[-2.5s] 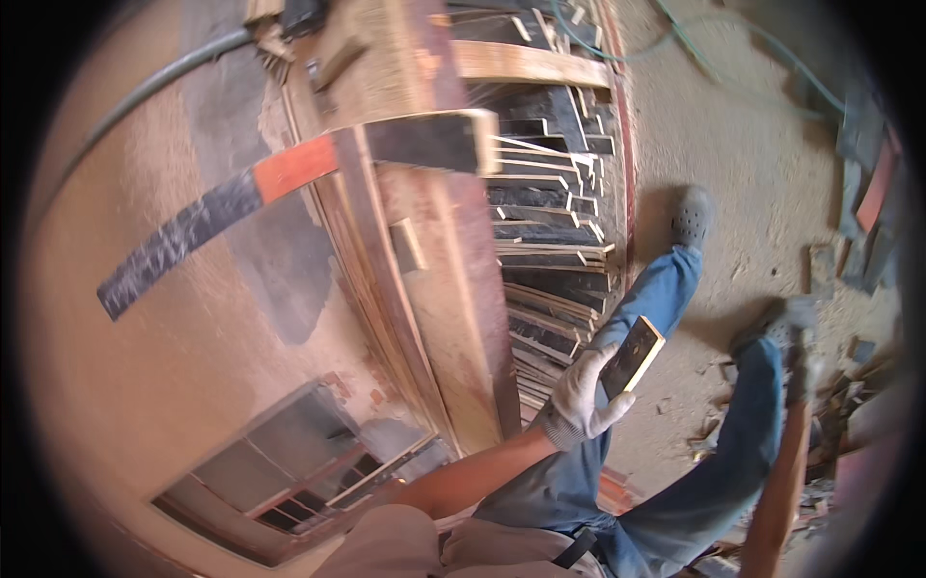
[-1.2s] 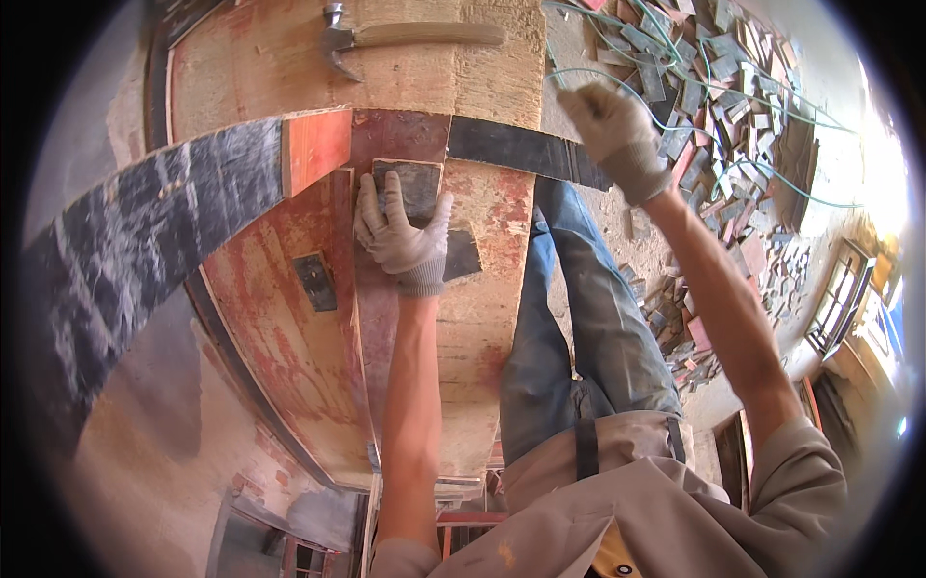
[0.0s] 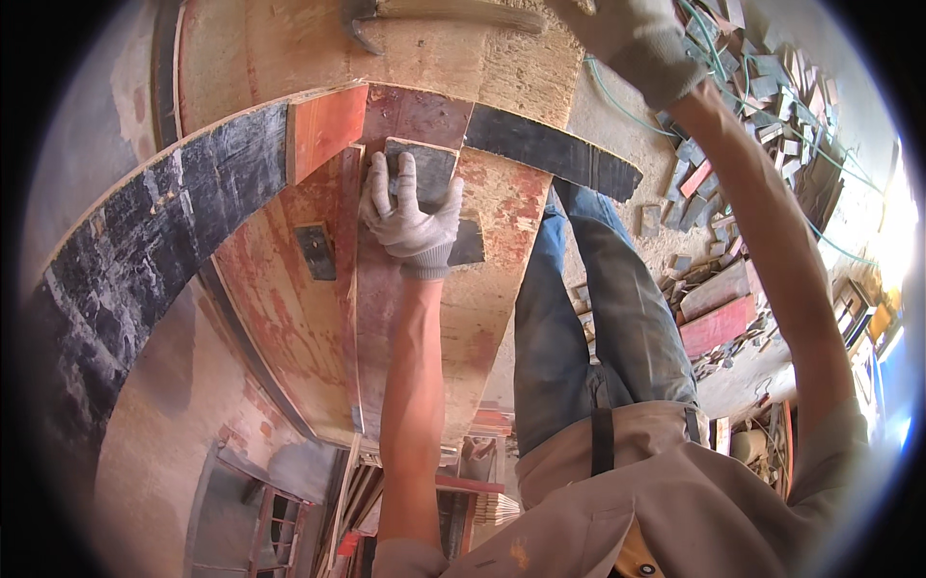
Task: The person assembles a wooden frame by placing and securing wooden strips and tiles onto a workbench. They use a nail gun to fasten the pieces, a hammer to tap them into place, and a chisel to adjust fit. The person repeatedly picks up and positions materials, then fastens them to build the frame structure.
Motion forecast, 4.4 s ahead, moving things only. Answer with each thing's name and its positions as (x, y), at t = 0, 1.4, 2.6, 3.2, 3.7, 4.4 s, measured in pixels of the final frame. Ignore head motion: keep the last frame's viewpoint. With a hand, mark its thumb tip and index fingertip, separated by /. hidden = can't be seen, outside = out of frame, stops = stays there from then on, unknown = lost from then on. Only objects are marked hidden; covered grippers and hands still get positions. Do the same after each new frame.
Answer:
small square grey wood block: (420, 173) (466, 301) hidden hidden hidden hidden
left hand: (457, 179)/(408, 153) (487, 312)/(449, 278) (730, 212)/(735, 170) (755, 156)/(749, 116) (743, 167)/(743, 130) (784, 181)/(772, 173)
right hand: (556, 5)/outside (569, 298)/(572, 287) unknown

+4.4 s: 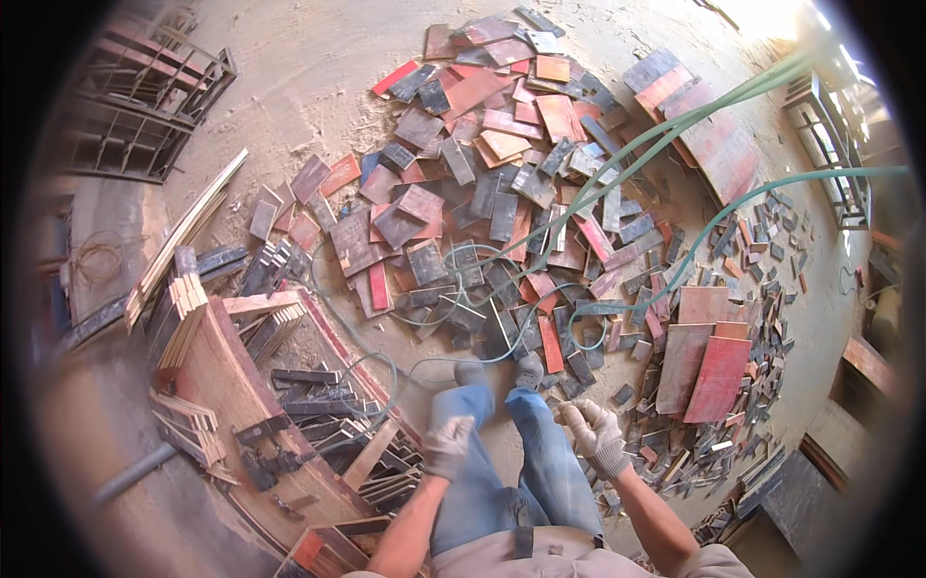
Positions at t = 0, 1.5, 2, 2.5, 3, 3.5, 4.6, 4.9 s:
large black plywood block: (503, 217) (412, 157) (423, 439) (361, 532) (346, 515) (361, 518) (352, 526) (348, 527)
black pneumatic nail gun: (269, 451) (269, 451) (269, 451) (269, 451) (269, 451) (273, 454) (313, 537) (326, 551)
left hand: (470, 419)/(463, 421) (362, 214)/(351, 224) (428, 497)/(366, 511) (376, 555)/(347, 566) (356, 534)/(331, 542) stops
right hand: (566, 408)/(561, 408) (376, 157)/(384, 160) (456, 514)/(444, 503) (432, 518)/(427, 509) (369, 530)/(363, 521) (283, 459)/(265, 445) (321, 538)/(324, 546) (332, 549)/(333, 556)

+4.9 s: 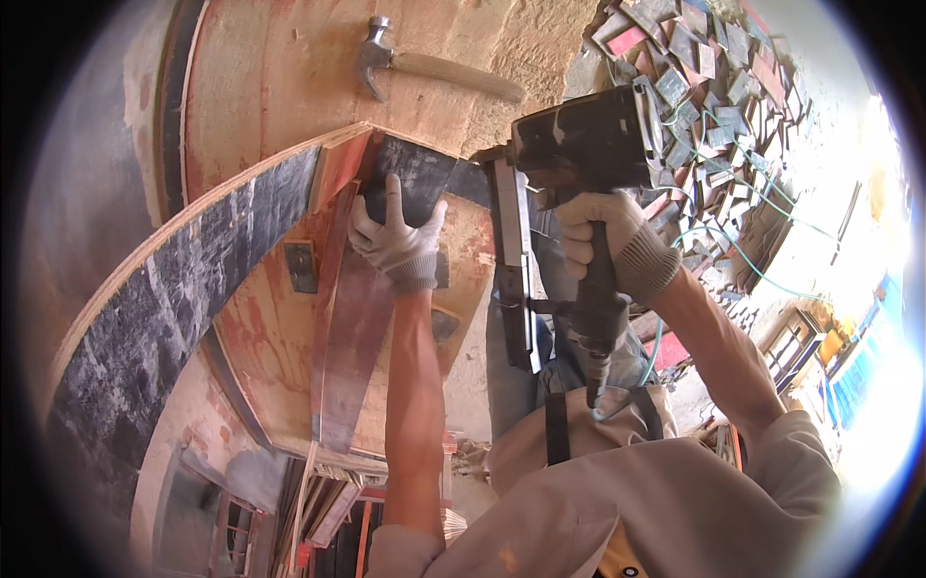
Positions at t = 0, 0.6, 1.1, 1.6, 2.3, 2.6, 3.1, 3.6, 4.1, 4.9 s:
wooden frame of red and black strips: (362, 311) (362, 311) (362, 311) (362, 311) (362, 311) (362, 311) (362, 311) (362, 311) (362, 311) (354, 331)
large black plywood block: (408, 179) (407, 180) (410, 178) (395, 200) (395, 200) (395, 200) (395, 200) (395, 200) (395, 200) (397, 184)
black pneumatic nail gun: (576, 202) (556, 209) (528, 202) (481, 199) (451, 273) (456, 280) (457, 249) (450, 191) (494, 223) (679, 326)
left hand: (439, 203)/(395, 178) (441, 203)/(397, 177) (444, 197)/(402, 174) (422, 247)/(382, 232) (425, 246)/(386, 233) (423, 244)/(388, 231) (421, 246)/(386, 232) (420, 248)/(385, 233) (424, 256)/(385, 236) (376, 337)/(345, 316)
right hand: (566, 207)/(596, 224) (542, 216)/(571, 232) (511, 213)/(522, 223) (469, 204)/(489, 210) (448, 269)/(455, 272) (460, 276)/(465, 280) (450, 233)/(461, 240) (438, 182)/(463, 179) (492, 214)/(507, 227) (681, 326)/(679, 333)

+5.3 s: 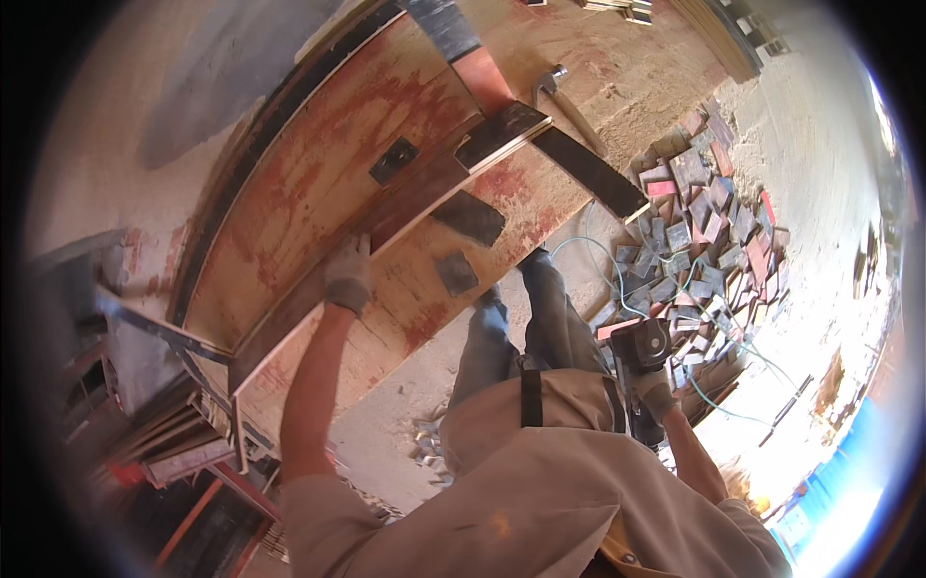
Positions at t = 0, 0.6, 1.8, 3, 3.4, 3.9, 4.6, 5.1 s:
wooden frame of red and black strips: (376, 224) (438, 257) (536, 215) (536, 215) (489, 230) (494, 221) (488, 217) (488, 214)
small square grey wood block: (456, 273) (456, 273) (500, 262) hidden hidden hidden hidden hidden
large black plywood block: (501, 134) (537, 156) (529, 157) (529, 157) (514, 147) hidden hidden hidden
black pneumatic nail gun: (639, 364) (636, 364) (615, 393) (588, 387) (619, 315) (553, 237) (539, 237) (545, 232)
dark rectangular wood offcut: (469, 217) (469, 217) (536, 254) hidden hidden hidden hidden hidden
small narrow black wood block: (392, 160) (392, 160) (392, 160) (522, 245) hidden hidden hidden hidden
left hand: (359, 259)/(360, 229) (408, 294)/(400, 270) (497, 261)/(506, 221) (480, 229)/(474, 193) (497, 204)/(474, 174) (475, 196)/(460, 183) (469, 199)/(452, 184) (459, 197)/(453, 193)
right hand: (633, 375)/(632, 380) (624, 377)/(624, 382) (604, 397)/(602, 410) (573, 398)/(574, 395) (604, 333)/(594, 349) (538, 247)/(532, 255) (522, 253)/(522, 268) (532, 243)/(534, 258)

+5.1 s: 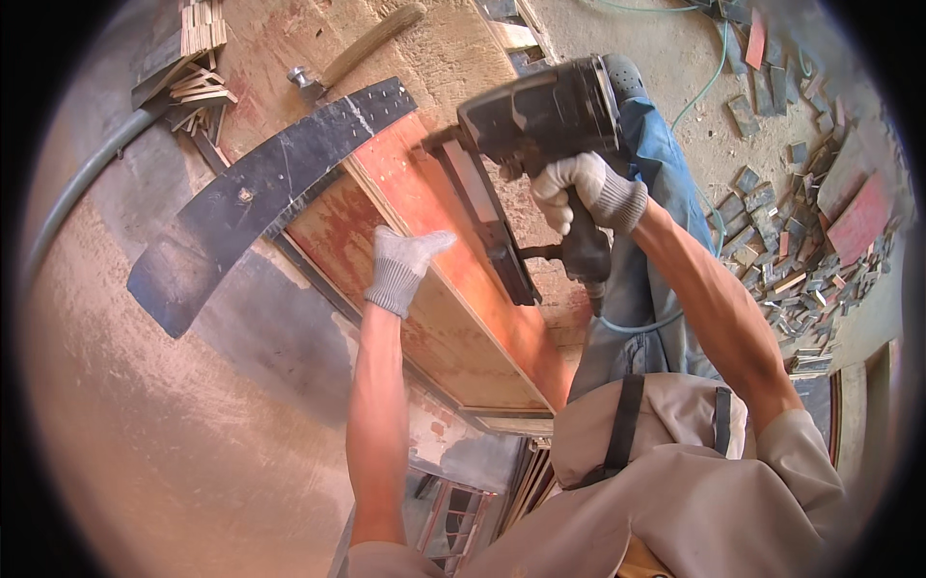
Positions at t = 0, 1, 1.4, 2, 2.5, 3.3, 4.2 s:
wooden frame of red and black strips: (457, 260) (458, 262) (450, 270) (453, 272) (424, 242) (405, 234) (454, 259)
black pneumatic nail gun: (528, 156) (537, 177) (536, 186) (608, 68) hidden hidden hidden
claw hammer with wooden handle: (352, 53) (352, 53) (352, 53) (352, 53) (352, 53) (454, 25) (467, 206)
left hand: (447, 242)/(445, 238) (439, 243)/(439, 238) (439, 245)/(444, 239) (460, 207)/(433, 214) (454, 182)/(442, 200) (446, 185)/(444, 182) (438, 219)/(441, 242)
right hand: (537, 186)/(559, 197) (548, 213)/(561, 226) (549, 232)/(557, 243) (605, 108)/(629, 149) outside (460, 37)/(500, 54) (447, 186)/(459, 230)

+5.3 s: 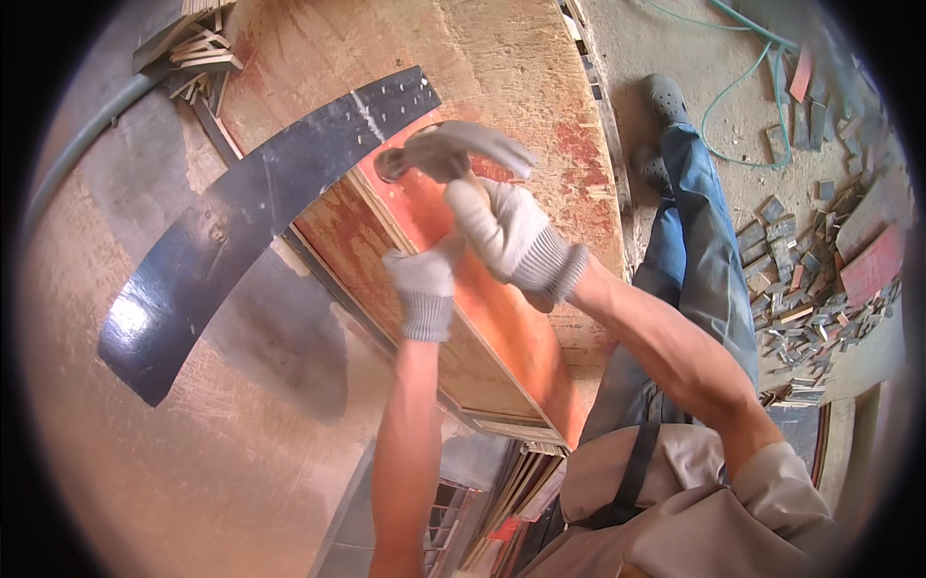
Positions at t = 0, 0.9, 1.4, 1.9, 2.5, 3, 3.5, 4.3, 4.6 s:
wooden frame of red and black strips: (470, 275) (476, 286) (468, 285) (466, 287) (466, 290) (460, 295) (461, 283) (458, 277) (474, 262)
claw hammer with wooden handle: (470, 195) (479, 168) (500, 229) (501, 251) (506, 236) (499, 255) (508, 224) (486, 192) (475, 199)
left hand: (459, 231)/(443, 257) (444, 237)/(432, 241) (434, 241)/(435, 231) (438, 250)/(439, 243) (435, 252)/(436, 243) (421, 259)/(425, 251) (425, 267)/(431, 250) (441, 248)/(436, 257) (460, 224)/(452, 247)
right hand: (462, 180)/(473, 220) (459, 166)/(475, 221) (490, 226)/(502, 264) (493, 254)/(481, 227) (488, 247)/(464, 215) (484, 263)/(466, 230) (489, 212)/(492, 250) (464, 175)/(469, 221) (447, 171)/(467, 218)

